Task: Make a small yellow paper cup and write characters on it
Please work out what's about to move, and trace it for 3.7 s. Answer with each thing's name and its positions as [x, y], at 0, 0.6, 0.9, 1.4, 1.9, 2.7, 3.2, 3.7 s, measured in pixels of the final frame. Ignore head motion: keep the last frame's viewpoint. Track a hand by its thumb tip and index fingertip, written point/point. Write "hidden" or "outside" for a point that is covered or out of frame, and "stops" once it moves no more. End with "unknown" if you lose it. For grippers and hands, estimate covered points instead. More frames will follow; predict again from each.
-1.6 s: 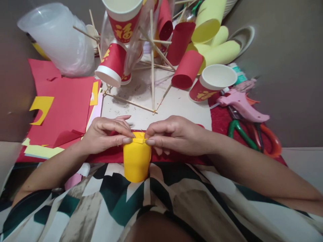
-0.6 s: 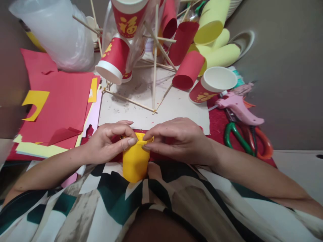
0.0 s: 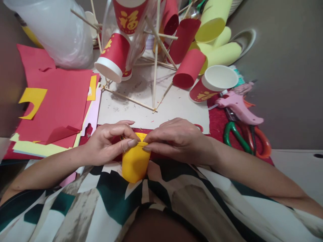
yellow paper cup: [136, 159] [137, 163] [137, 162] [136, 141] [138, 131] [130, 145] [130, 143] [132, 140]
pink hot glue gun: [238, 108] [238, 108] [238, 108] [238, 108] [238, 108] [214, 125] [191, 142] hidden
left hand: [136, 144]/[137, 145] [139, 145]/[139, 150] [141, 151]/[142, 148] [130, 131]/[128, 131] [126, 129]/[130, 125] [129, 130]/[132, 128] [127, 127]/[128, 127] [131, 129]/[131, 123]
right hand: [142, 148]/[146, 147] [147, 152]/[153, 155] [148, 151]/[149, 154] [156, 136]/[146, 128] [244, 107]/[252, 92] unknown

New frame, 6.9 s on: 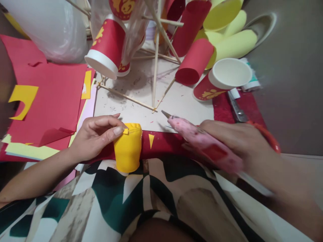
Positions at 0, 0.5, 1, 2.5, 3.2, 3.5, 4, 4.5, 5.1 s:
yellow paper cup: [128, 149] [126, 151] [127, 152] [129, 150] [130, 147] [128, 147] [118, 141] [136, 160] [134, 165]
pink hot glue gun: [204, 143] [180, 124] [175, 110] stops
left hand: [124, 130]/[125, 132] [122, 134]/[124, 138] [124, 141]/[127, 141] [127, 147]/[131, 150] [127, 145]/[133, 149] [119, 137]/[128, 127] [125, 141]/[131, 125] [135, 157]/[140, 122] [123, 151]/[131, 133]
right hand: [194, 144]/[200, 147] [181, 132]/[189, 129] [145, 154]/[131, 143] [142, 148]/[149, 153] [143, 148]/[149, 153] [144, 141]/[147, 147] [158, 119]/[146, 112] [150, 140]/[150, 145] [145, 144]/[156, 149]

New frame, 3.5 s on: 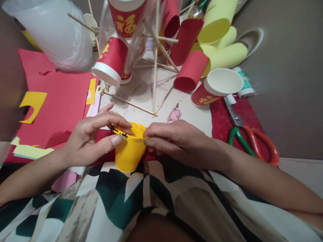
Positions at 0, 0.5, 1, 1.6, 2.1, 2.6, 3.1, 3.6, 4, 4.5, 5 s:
yellow paper cup: [130, 149] [122, 142] [138, 160] [136, 164] [134, 164] [134, 164] [134, 166] [136, 165] [130, 161] stops
left hand: [122, 139]/[131, 130] [129, 143]/[134, 128] [137, 157]/[141, 126] [126, 152]/[134, 135] [129, 145]/[133, 141] [129, 150]/[132, 147] [128, 155]/[134, 151] [131, 155]/[133, 144] [133, 155]/[143, 140] [132, 153]/[134, 147] [134, 152]/[134, 153]
right hand: [145, 143]/[148, 149] [157, 123]/[147, 117] [150, 142]/[151, 146] [146, 146]/[156, 151] [147, 140]/[147, 143] [145, 144]/[143, 144] [145, 145]/[143, 148] [146, 150]/[143, 151] [145, 150]/[142, 146] [144, 150]/[144, 150] [144, 150]/[148, 154]

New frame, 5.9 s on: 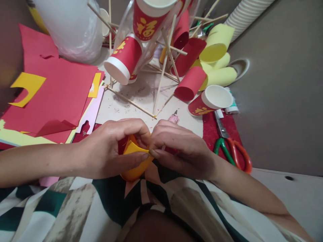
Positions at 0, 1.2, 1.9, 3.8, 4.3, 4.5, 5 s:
yellow paper cup: [135, 158] [144, 124] [148, 130] [137, 120] [135, 116] [136, 115] [134, 138]
pink hot glue gun: [174, 120] hidden hidden [276, 122] [260, 118] [254, 116] [237, 111]
left hand: [143, 154]/[147, 148] [134, 139]/[140, 141] [139, 140]/[143, 146] [134, 129]/[137, 127] [135, 122]/[134, 123] [137, 126]/[137, 124] [134, 139]/[134, 138]
right hand: [150, 153]/[153, 158] [155, 137]/[153, 138] [159, 121]/[155, 113] [232, 142]/[206, 132] unknown

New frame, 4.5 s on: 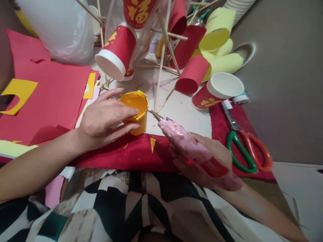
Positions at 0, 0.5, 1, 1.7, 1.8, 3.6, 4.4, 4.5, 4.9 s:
yellow paper cup: [134, 113] [134, 139] [117, 154] [134, 156] [134, 156] [143, 161] [141, 152] [141, 153] [138, 152]
pink hot glue gun: [287, 100] [264, 96] [181, 110] [177, 117] [178, 116] hidden [181, 146] [181, 150] [182, 146]
left hand: [137, 125]/[137, 123] [134, 140]/[134, 139] [112, 125]/[103, 119] [138, 136]/[135, 133] [137, 134]/[134, 131] [143, 151]/[147, 152] [147, 150]/[147, 153] [144, 150]/[146, 152] [151, 156]/[149, 153]

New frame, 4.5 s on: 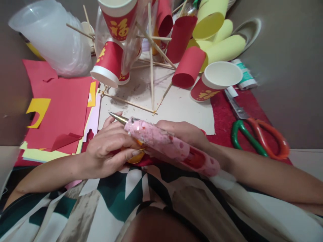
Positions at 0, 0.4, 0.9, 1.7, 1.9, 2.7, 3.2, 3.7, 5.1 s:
yellow paper cup: [136, 152] [134, 151] [135, 156] [116, 132] [117, 134] [117, 133] [118, 132] [117, 133] [111, 120]
pink hot glue gun: [171, 147] [173, 143] [189, 105] [186, 162] [185, 174] [164, 148] [164, 148] [164, 149] [163, 154]
left hand: [138, 149]/[139, 151] [143, 154]/[141, 151] [122, 136]/[131, 124] [129, 134]/[123, 125] [118, 131]/[119, 118] [116, 129]/[118, 121] [117, 129]/[119, 120] [117, 129]/[118, 121] [111, 128]/[113, 128]
right hand: [147, 155]/[149, 149] [147, 151]/[147, 147] [152, 137]/[155, 135] unknown

